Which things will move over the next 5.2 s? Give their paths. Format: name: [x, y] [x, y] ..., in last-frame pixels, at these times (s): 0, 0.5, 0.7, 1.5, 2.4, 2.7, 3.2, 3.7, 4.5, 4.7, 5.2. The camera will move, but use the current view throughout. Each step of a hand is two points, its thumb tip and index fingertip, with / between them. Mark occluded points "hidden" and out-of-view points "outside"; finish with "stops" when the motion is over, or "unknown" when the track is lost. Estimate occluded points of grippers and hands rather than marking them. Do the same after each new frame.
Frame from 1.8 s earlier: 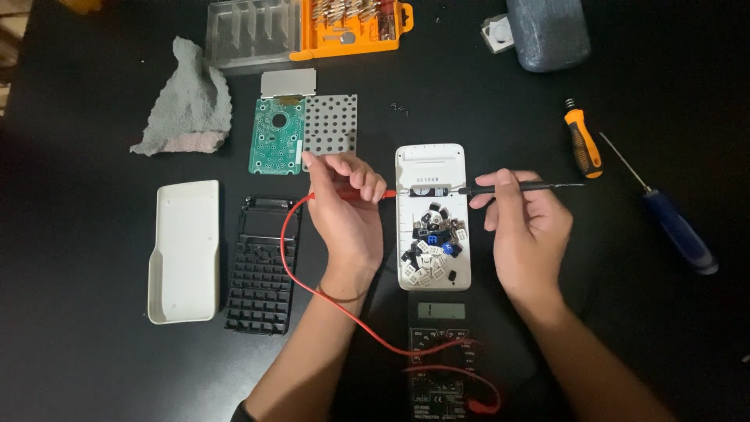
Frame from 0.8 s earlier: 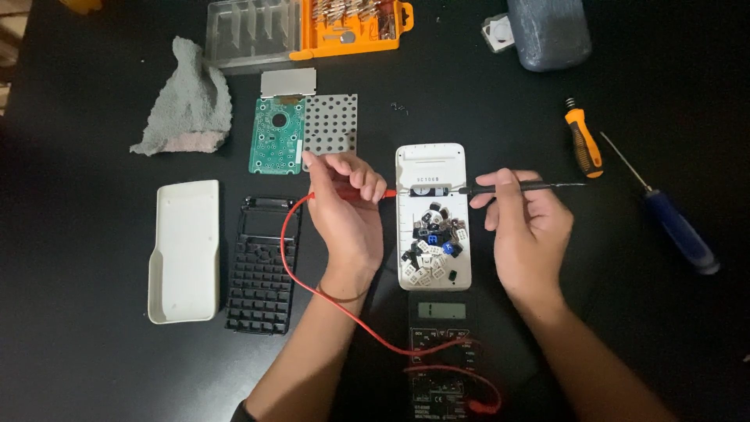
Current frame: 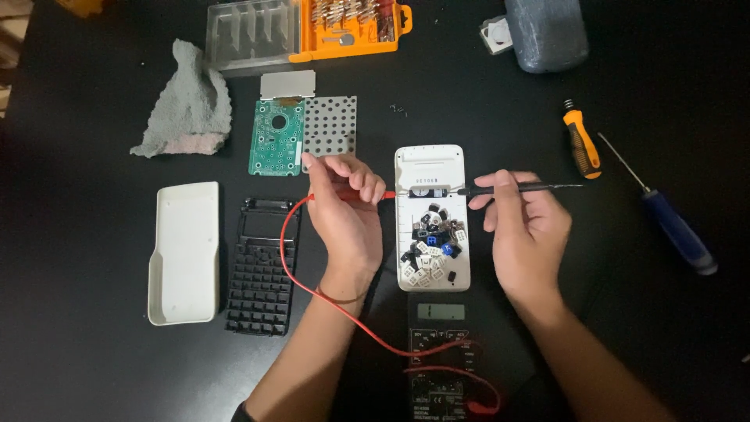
red multimeter probe: [356, 196] [355, 195] [354, 195] [354, 195] [357, 200] [363, 236] [392, 388] [397, 384] [417, 368] [426, 366] [418, 397]
black multimeter probe: [502, 190] [501, 189] [500, 189] [500, 190] [508, 190] [515, 197] [498, 221] [485, 248] [466, 267] [461, 270] [457, 270]
left hand: [302, 155]/[347, 172] [302, 154]/[346, 173] [302, 154]/[347, 173] [299, 155]/[344, 173] [299, 156]/[348, 176] [295, 181]/[366, 217] [457, 388]/[449, 356] [462, 373]/[453, 359] [452, 359]/[432, 364] [448, 356]/[429, 368] [449, 373]/[442, 373]
right hand: [505, 172]/[477, 185] [505, 173]/[476, 185] [507, 171]/[477, 184] [505, 174]/[475, 188] [513, 176]/[483, 188] [520, 180]/[489, 194] [490, 214]/[472, 211] [465, 237]/[450, 231] [447, 258]/[438, 253] [437, 259]/[434, 261] [435, 261]/[432, 256]

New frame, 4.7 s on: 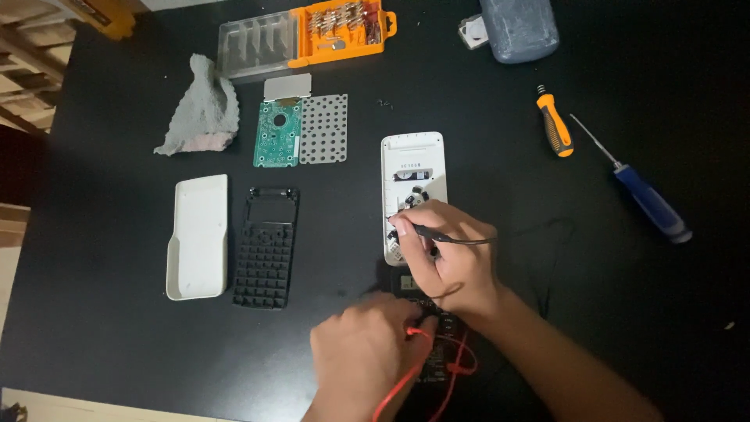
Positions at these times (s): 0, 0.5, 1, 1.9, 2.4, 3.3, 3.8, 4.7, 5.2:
red multimeter probe: [408, 332] [398, 356] [393, 345] [336, 175] [336, 168] stops
black multimeter probe: [425, 231] [420, 230] [420, 229] [480, 165] [474, 164] stops
left hand: [428, 323]/[411, 334] [426, 334]/[421, 335] [424, 334]/[428, 327] [299, 116]/[337, 168] [288, 126]/[329, 147] [294, 126]/[337, 144] stops
right hand: [403, 220]/[402, 225] [400, 222]/[399, 219] [401, 220]/[400, 221] [484, 149]/[461, 161] [477, 152]/[454, 165] stops

